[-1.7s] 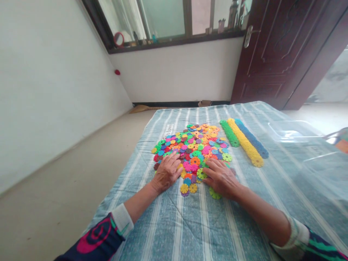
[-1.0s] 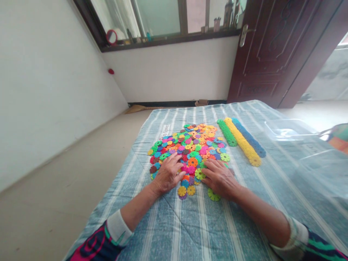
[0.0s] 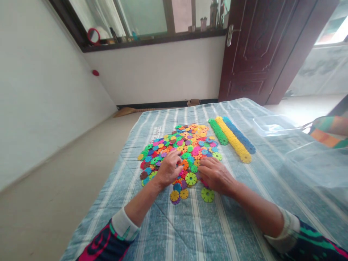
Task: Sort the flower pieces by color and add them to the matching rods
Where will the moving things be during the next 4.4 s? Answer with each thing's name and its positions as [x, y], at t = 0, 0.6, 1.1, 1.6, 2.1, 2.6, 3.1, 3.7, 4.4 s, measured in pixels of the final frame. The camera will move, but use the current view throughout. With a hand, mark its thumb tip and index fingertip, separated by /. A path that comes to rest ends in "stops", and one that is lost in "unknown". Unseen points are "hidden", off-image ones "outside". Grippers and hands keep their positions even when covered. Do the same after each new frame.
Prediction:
left hand: [180, 165]/[182, 166] [178, 158]/[179, 154] [203, 170]/[205, 160] [203, 163]/[205, 155] [200, 158]/[201, 155] [202, 155]/[203, 153] [210, 160]/[210, 159] [197, 145]/[198, 145] [210, 159]/[212, 155]
right hand: [199, 172]/[200, 176] [210, 158]/[208, 161] [214, 154]/[211, 155] [215, 152]/[211, 151] [217, 150]/[214, 148] [218, 147]/[216, 146] [219, 146]/[218, 145] [218, 146]/[216, 146] [217, 147]/[214, 147]

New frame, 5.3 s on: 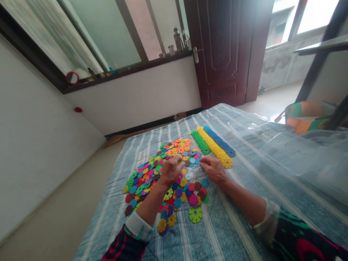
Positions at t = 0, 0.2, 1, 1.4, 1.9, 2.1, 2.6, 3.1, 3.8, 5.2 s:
lime green flower piece: [179, 162] [173, 154] [178, 157] [182, 158] [194, 170] [196, 172] [193, 171] [184, 140] [187, 136] [187, 136]
left hand: [183, 164]/[182, 165] [176, 155]/[175, 155] [180, 159]/[176, 157] [182, 160]/[179, 160] [197, 172]/[194, 172] [196, 173]/[195, 173] [193, 171]/[192, 170] [184, 139]/[182, 139] [186, 134]/[183, 132] [175, 150]/[177, 149]
right hand: [200, 164]/[198, 164] [200, 164]/[198, 164] [200, 166]/[196, 166] [199, 165]/[196, 164] [196, 169]/[195, 174] [196, 168]/[196, 173] [195, 169]/[195, 173] [199, 176]/[193, 173] [199, 178]/[193, 176] [199, 178]/[195, 178]

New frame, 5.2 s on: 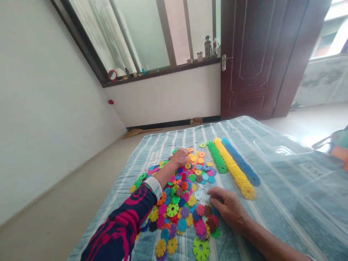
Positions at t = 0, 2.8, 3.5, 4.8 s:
green flower piece: hidden hidden [168, 169] [212, 167]
left hand: [188, 157]/[190, 156] [180, 236]/[193, 221] [166, 175]/[170, 173] [208, 165]/[209, 166]

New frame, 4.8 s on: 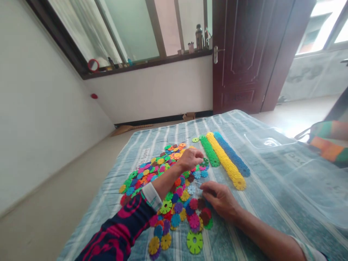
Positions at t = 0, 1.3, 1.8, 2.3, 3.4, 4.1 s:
green flower piece: [204, 162] [214, 164] [214, 164] [214, 164] hidden hidden
green flower piece: hidden [167, 149] [167, 149] [166, 142] [216, 165] [217, 167]
left hand: [200, 161]/[202, 161] [209, 160]/[208, 160] [172, 145]/[169, 144] [173, 136]/[171, 135] [215, 168]/[214, 165] [169, 165]/[167, 165]

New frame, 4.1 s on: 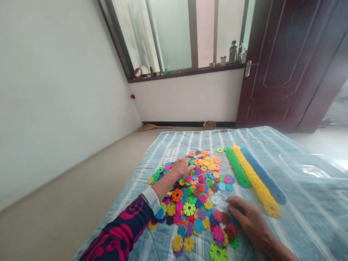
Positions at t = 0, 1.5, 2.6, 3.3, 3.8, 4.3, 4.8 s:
green flower piece: [191, 162] [240, 177] [245, 181] stops
left hand: [194, 166]/[191, 166] [237, 175]/[237, 178] [240, 183]/[240, 179] [188, 160]/[183, 158] [191, 154]/[188, 153] [188, 155]/[185, 155] [187, 154]/[185, 154]

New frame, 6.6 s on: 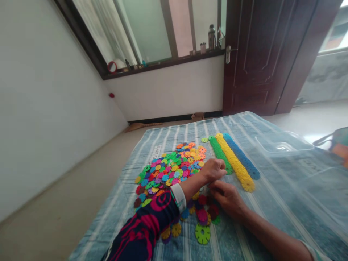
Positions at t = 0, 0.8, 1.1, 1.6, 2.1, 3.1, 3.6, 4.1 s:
green flower piece: hidden [168, 156] [166, 156] [188, 149] [229, 168] [228, 172] stops
left hand: [225, 172]/[223, 172] [169, 158]/[168, 155] [169, 156]/[167, 153] [187, 154]/[186, 155] [226, 167]/[226, 168] [217, 166]/[214, 167] [172, 155]/[170, 153] [170, 151]/[168, 151]
right hand: [213, 191]/[210, 194] [212, 191]/[208, 191] [212, 191]/[207, 191] [212, 190]/[207, 189] [212, 189]/[206, 188] [212, 192]/[209, 193] [212, 191]/[208, 192] [212, 191]/[207, 190]

